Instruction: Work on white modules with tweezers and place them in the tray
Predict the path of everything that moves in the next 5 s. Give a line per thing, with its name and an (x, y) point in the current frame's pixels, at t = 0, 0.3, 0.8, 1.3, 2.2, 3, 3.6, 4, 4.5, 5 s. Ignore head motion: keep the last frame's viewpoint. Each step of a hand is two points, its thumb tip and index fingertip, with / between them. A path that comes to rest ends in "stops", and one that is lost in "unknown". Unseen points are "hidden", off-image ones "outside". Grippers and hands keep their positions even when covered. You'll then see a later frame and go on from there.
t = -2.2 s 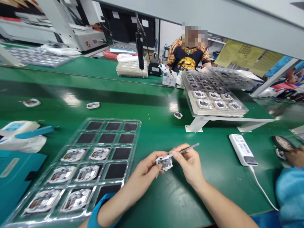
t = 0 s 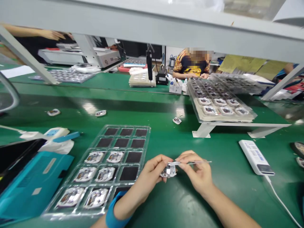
white electronic module: (169, 170) (167, 170) (167, 169) (172, 168) (166, 161) (171, 167) (169, 170) stops
metal tweezers: (193, 163) (193, 164) (194, 186) (194, 155) (189, 155) (194, 158) (198, 177) (198, 177) (193, 163) (194, 164)
left hand: (173, 160)/(172, 167) (171, 159)/(172, 165) (170, 159)/(170, 161) (176, 163)/(169, 166) (170, 160)/(167, 158) (172, 157)/(174, 160) (171, 159)/(172, 165) stops
right hand: (179, 165)/(178, 166) (179, 164)/(178, 165) (177, 178)/(170, 181) (187, 154)/(185, 155) (187, 149)/(185, 154) (179, 161)/(183, 160) (178, 172)/(178, 175) (180, 172)/(178, 178) (178, 164)/(181, 165) (179, 165)/(181, 166)

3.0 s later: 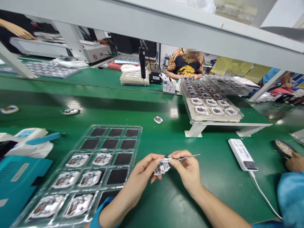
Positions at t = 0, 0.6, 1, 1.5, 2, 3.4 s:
metal tweezers: (185, 157) (188, 175) (188, 176) (184, 162) stops
left hand: (163, 157)/(165, 159) (162, 159)/(163, 165) (162, 161)/(164, 165) (163, 161)/(164, 166) (165, 161)/(163, 167) (168, 179)/(165, 162)
right hand: (170, 160)/(174, 159) (168, 172)/(168, 175) (170, 172)/(168, 177) (169, 164)/(171, 164) (170, 164)/(172, 165) (172, 162)/(171, 164)

